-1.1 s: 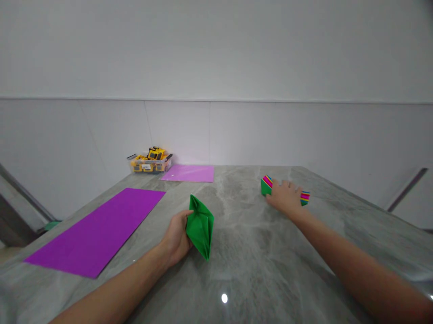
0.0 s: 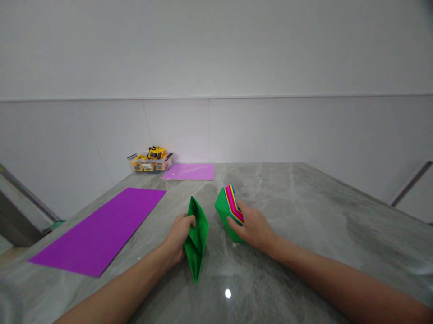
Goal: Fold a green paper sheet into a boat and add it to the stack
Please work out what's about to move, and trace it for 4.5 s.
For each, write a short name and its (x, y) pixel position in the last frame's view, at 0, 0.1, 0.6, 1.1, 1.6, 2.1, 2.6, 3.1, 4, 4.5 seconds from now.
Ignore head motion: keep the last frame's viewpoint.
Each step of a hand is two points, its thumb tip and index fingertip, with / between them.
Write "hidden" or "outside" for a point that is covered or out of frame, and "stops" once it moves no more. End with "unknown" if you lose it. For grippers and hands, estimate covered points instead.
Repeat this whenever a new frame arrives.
green paper boat: (197, 238) (197, 238) (207, 241) (205, 246) (203, 260) (202, 256) (202, 255) (201, 255) (198, 261) (198, 263)
stack of multicolored paper boats: (230, 213) (231, 216) (228, 225) (227, 227) (223, 228) (221, 230) (220, 230) (219, 229) (216, 234) (217, 236)
left hand: (199, 227)/(200, 221) (199, 225)/(201, 220) (205, 214)/(211, 213) (206, 211)/(207, 211) (199, 205)/(200, 213) (195, 202)/(197, 208) (195, 201)/(196, 207) (194, 201)/(195, 208) stops
right hand: (230, 217)/(234, 213) (230, 215)/(235, 216) (225, 216)/(228, 220) (223, 220)/(227, 222) (221, 225)/(227, 226) (220, 229)/(229, 231) (219, 230)/(228, 232) (218, 232)/(227, 233) (215, 241)/(226, 241) (215, 242)/(224, 241)

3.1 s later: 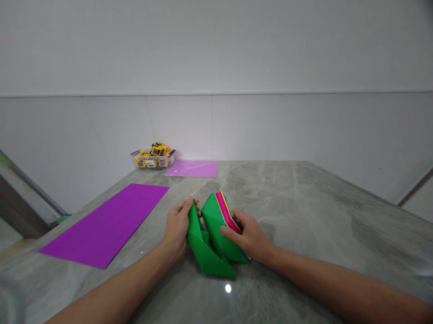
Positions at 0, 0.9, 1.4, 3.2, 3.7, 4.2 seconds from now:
right hand: (221, 228)/(230, 229) (219, 237)/(230, 237) (218, 237)/(227, 237) (219, 230)/(224, 231) (218, 238)/(227, 239) (227, 223)/(227, 216)

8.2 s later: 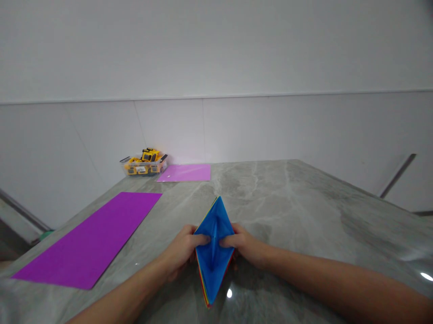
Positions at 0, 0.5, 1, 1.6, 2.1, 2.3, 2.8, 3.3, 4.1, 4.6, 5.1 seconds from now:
green paper boat: hidden hidden hidden (214, 254) (212, 260) (213, 259) (222, 233) (223, 229) (224, 243) (220, 246) (222, 249)
stack of multicolored paper boats: (214, 247) (214, 247) (215, 244) (203, 239) (203, 246) (201, 246) (206, 232) (208, 230) (208, 237) (205, 238) (205, 245)
right hand: (221, 247)/(213, 246) (220, 247)/(215, 247) (218, 241)/(215, 244) (219, 224)/(213, 223) (219, 229)/(213, 224) (222, 248)/(207, 228) (215, 252)/(214, 214) (214, 249)/(211, 216) (214, 240)/(212, 217) (213, 235)/(209, 221) (213, 239)/(207, 224)

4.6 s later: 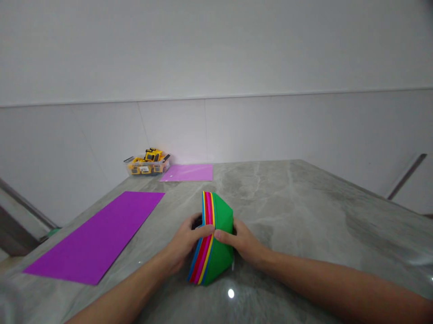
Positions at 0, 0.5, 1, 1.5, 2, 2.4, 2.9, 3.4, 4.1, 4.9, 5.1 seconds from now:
green paper boat: (223, 245) (224, 248) (222, 255) (220, 255) (212, 226) (210, 222) (211, 232) (209, 232) (211, 220) (244, 196) (246, 194)
stack of multicolored paper boats: (207, 238) (207, 244) (205, 250) (203, 250) (214, 209) (214, 207) (212, 217) (209, 218) (213, 208) (247, 186) (249, 184)
left hand: (216, 225)/(215, 215) (218, 229)/(218, 219) (214, 220)/(215, 219) (217, 225)/(217, 218) (197, 212)/(199, 196) (191, 199)/(192, 194) (190, 200)/(192, 202) (188, 197)/(190, 201) (189, 199)/(194, 200) (199, 215)/(200, 213) (196, 212)/(197, 212)
right hand: (216, 234)/(211, 220) (216, 238)/(210, 223) (215, 244)/(207, 225) (214, 246)/(209, 220) (226, 218)/(226, 200) (225, 218)/(236, 190) (224, 219)/(227, 207) (221, 225)/(227, 219) (226, 215)/(233, 212) (259, 188)/(262, 190) (267, 185)/(266, 186)

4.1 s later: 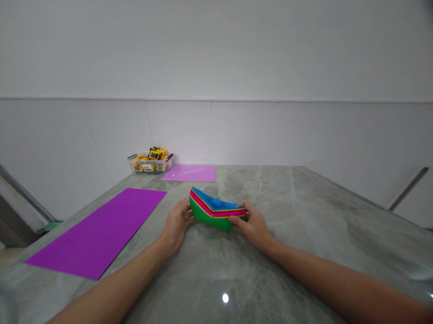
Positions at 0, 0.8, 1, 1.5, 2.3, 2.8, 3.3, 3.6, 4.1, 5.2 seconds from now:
green paper boat: (213, 221) (246, 199) (248, 197) (244, 197) (250, 197) (245, 198) (263, 202) (283, 207) stops
stack of multicolored paper boats: (216, 209) (250, 189) (252, 188) (248, 188) (251, 189) (251, 191) (282, 201) (286, 197) stops
purple paper sheet: (109, 226) (109, 226) (109, 226) (109, 226) (101, 228) (110, 226) (111, 225) (110, 220) (116, 226) (120, 223)
left hand: (193, 198)/(197, 200) (201, 215)/(203, 213) (198, 212)/(200, 212) (168, 209)/(159, 202) (157, 201)/(156, 204) (158, 207)/(158, 207) (159, 208)/(153, 210) (159, 205)/(151, 206) (131, 203)/(109, 206) (131, 203)/(108, 205)
right hand: (229, 217)/(236, 214) (262, 192)/(264, 194) (270, 190)/(269, 190) (254, 199)/(251, 190) (245, 208)/(237, 208) (247, 202)/(245, 186) (263, 201)/(262, 191) (243, 213)/(237, 204) (246, 208)/(249, 201) (246, 208)/(248, 202)

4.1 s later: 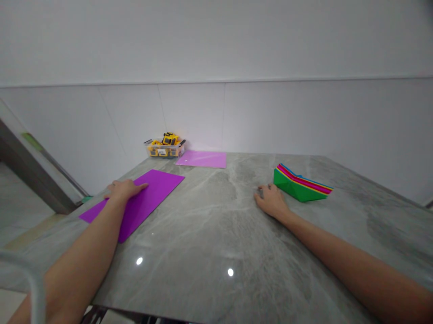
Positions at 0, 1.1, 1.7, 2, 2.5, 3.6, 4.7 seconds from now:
purple paper sheet: (138, 201) (141, 198) (141, 201) (138, 201) (142, 201) (220, 203) (228, 204)
left hand: (149, 182)/(130, 184) (149, 182)/(129, 184) (166, 184)/(159, 177) (175, 189)/(172, 183) (174, 187)/(170, 186) (214, 208)/(218, 198) (196, 184)/(200, 180)
right hand: (256, 193)/(260, 187) (256, 193)/(259, 188) (256, 193)/(259, 189) (256, 194)/(258, 189) (256, 194)/(258, 189) (248, 193)/(246, 188) (254, 188)/(251, 184)

